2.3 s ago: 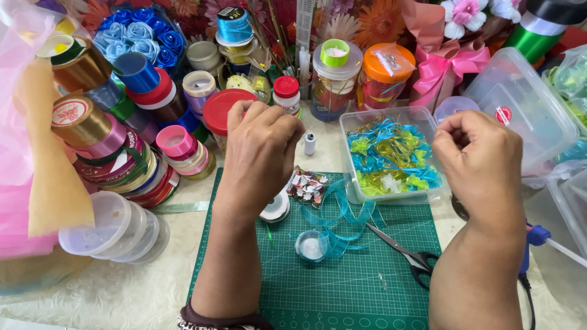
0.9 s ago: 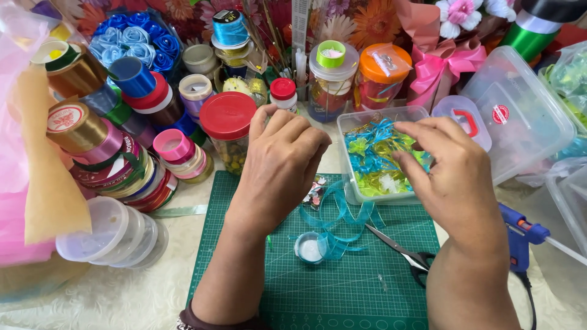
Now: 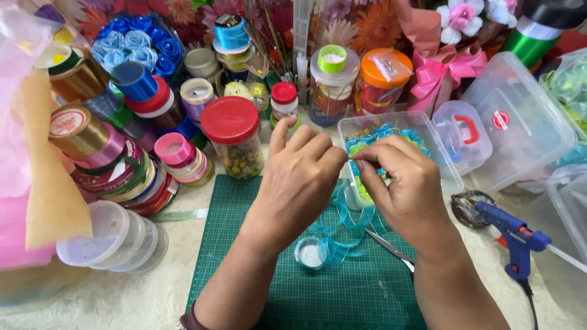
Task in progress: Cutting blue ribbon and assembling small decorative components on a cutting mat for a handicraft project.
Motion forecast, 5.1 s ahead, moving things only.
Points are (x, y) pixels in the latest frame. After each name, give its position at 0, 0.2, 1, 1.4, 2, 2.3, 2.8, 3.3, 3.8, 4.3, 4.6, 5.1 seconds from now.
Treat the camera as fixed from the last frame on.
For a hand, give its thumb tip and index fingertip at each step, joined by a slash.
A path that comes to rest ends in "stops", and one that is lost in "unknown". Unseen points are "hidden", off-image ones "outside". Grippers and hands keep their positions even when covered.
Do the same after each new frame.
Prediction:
thin sewing needle: hidden hidden hidden hidden hidden (390, 144) (440, 144) (386, 148) (314, 154) (211, 162) (204, 166) hidden
left hand: (333, 153)/(331, 166) (342, 157)/(331, 170) (308, 171)/(313, 168) (331, 154)/(331, 166) (331, 156)/(330, 166) (311, 142)/(313, 158) (272, 128)/(267, 137) (262, 139)/(260, 143) (243, 144)/(243, 151) (204, 154)/(197, 162) (201, 160)/(191, 169) (228, 160)/(219, 169)
right hand: (360, 158)/(357, 161) (358, 162)/(356, 165) (378, 150)/(374, 151) (355, 165)/(352, 162) (370, 161)/(367, 167) (428, 139)/(419, 142) (458, 131)/(446, 132) (437, 141)/(428, 145) (342, 165)/(336, 171) (193, 206)/(183, 175) (286, 126)/(278, 101) (399, 62)/(397, 50)

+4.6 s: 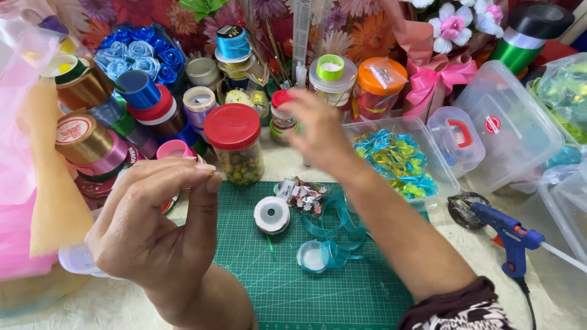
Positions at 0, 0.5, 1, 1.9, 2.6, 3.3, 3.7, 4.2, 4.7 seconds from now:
small silver needle threader: hidden hidden (384, 70) (403, 145) (394, 155) (393, 156) (393, 157) (392, 156) (390, 154)
thin sewing needle: (215, 171) hidden hidden (369, 149) (368, 148) (369, 150) hidden hidden hidden
left hand: (212, 164)/(203, 174) (238, 165)/(230, 173) (241, 163)/(232, 168) (362, 153)/(357, 147) stops
right hand: (286, 132)/(278, 108) (392, 70)/(390, 58) (395, 67)/(382, 63) (406, 146)/(417, 141) (382, 149)/(388, 150) (383, 150)/(387, 153) (383, 149)/(388, 152) (382, 150)/(385, 151) (377, 147)/(384, 147)

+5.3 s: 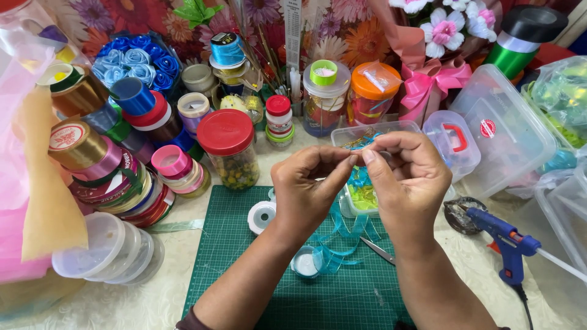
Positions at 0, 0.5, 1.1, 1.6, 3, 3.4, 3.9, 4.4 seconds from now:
small white thread spool: hidden hidden hidden hidden (300, 156) (332, 148) (373, 125) (350, 142)
small silver needle threader: hidden hidden (374, 153) (351, 148) (268, 137) (305, 177) (326, 155) (333, 163)
left hand: (356, 160)/(352, 156) (357, 160)/(351, 156) (357, 160)/(351, 157) (345, 153)/(346, 148) (252, 126)/(259, 128) (304, 162)/(305, 163) (322, 144)/(323, 146) (331, 154)/(335, 152)
right hand: (369, 150)/(379, 144) (368, 150)/(378, 141) (361, 151)/(374, 145) (357, 150)/(362, 143) (304, 157)/(299, 147) (343, 147)/(338, 130) (379, 130)/(382, 115) (359, 144)/(358, 131)

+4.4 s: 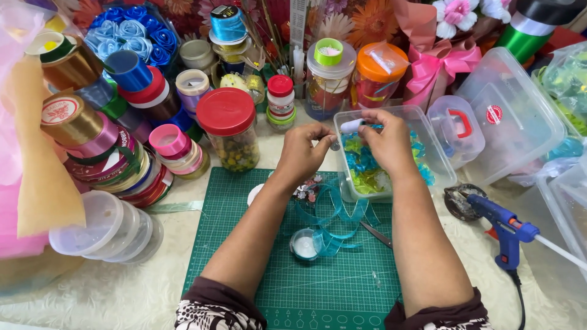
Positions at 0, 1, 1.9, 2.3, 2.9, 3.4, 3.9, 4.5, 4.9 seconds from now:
small white thread spool: (353, 126) (343, 136) stops
small silver needle threader: (335, 146) (331, 137) stops
left hand: (334, 137)/(337, 135) (328, 126)/(330, 125) (324, 125)/(325, 131) stops
right hand: (361, 127)/(361, 114) (361, 114)/(360, 108) (351, 123)/(354, 120) (350, 123)/(352, 119) (350, 123)/(352, 119) (351, 122)/(353, 120) (349, 128)/(350, 123) stops

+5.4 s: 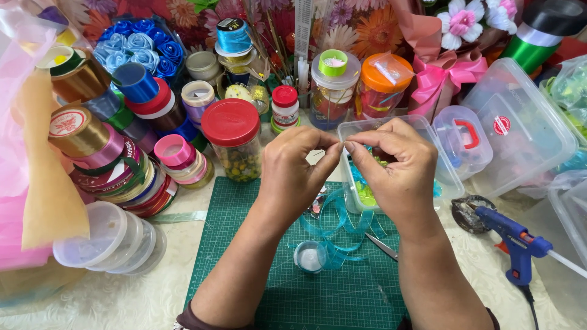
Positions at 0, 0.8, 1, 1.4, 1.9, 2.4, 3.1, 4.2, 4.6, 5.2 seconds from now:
left hand: (339, 143)/(338, 145) (345, 151)/(343, 155) (342, 153)/(342, 156) (343, 162)/(344, 162) (344, 170)/(344, 172) (349, 177)/(351, 177) (347, 163)/(348, 165) (353, 168)/(355, 169) (350, 164)/(351, 165) (345, 165)/(345, 166)
right hand: (349, 142)/(350, 138) (349, 140)/(346, 139) (354, 136)/(354, 138) (360, 135)/(356, 137) (364, 137)/(360, 138) (358, 130)/(356, 133) (348, 129)/(344, 134) (348, 139)/(343, 141) (335, 148)/(331, 149) (359, 131)/(338, 120)

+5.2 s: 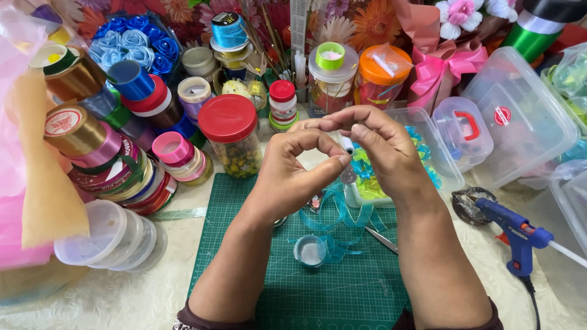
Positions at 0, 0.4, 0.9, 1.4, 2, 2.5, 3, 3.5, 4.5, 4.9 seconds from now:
small silver needle threader: (347, 175) (345, 180) (351, 185) (356, 179) (342, 149) hidden hidden hidden hidden hidden
left hand: (342, 159)/(342, 160) (338, 165)/(339, 164) (351, 171)/(351, 175) (355, 167)/(348, 174) (335, 136)/(332, 140) (332, 130)/(333, 132) (328, 126)/(328, 130) (324, 123)/(325, 128) (320, 116)/(320, 123) (308, 112)/(311, 116)
right hand: (355, 124)/(334, 114) (338, 161)/(331, 151) (355, 142)/(351, 139) (338, 151)/(340, 169) (363, 128)/(352, 131) (344, 145)/(344, 131) (343, 150)/(334, 132) (349, 157)/(333, 131) (410, 171)/(390, 173) (455, 133)/(461, 109)

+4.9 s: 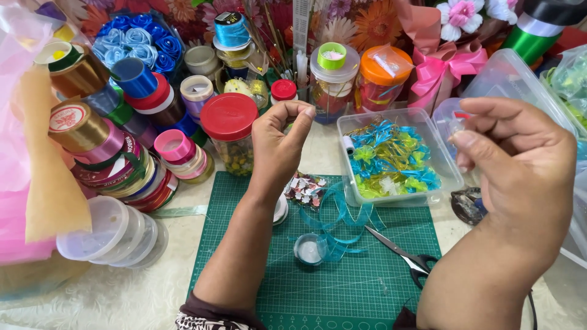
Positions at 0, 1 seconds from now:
right hand: (455, 132)/(461, 108) (411, 58)/(409, 47)

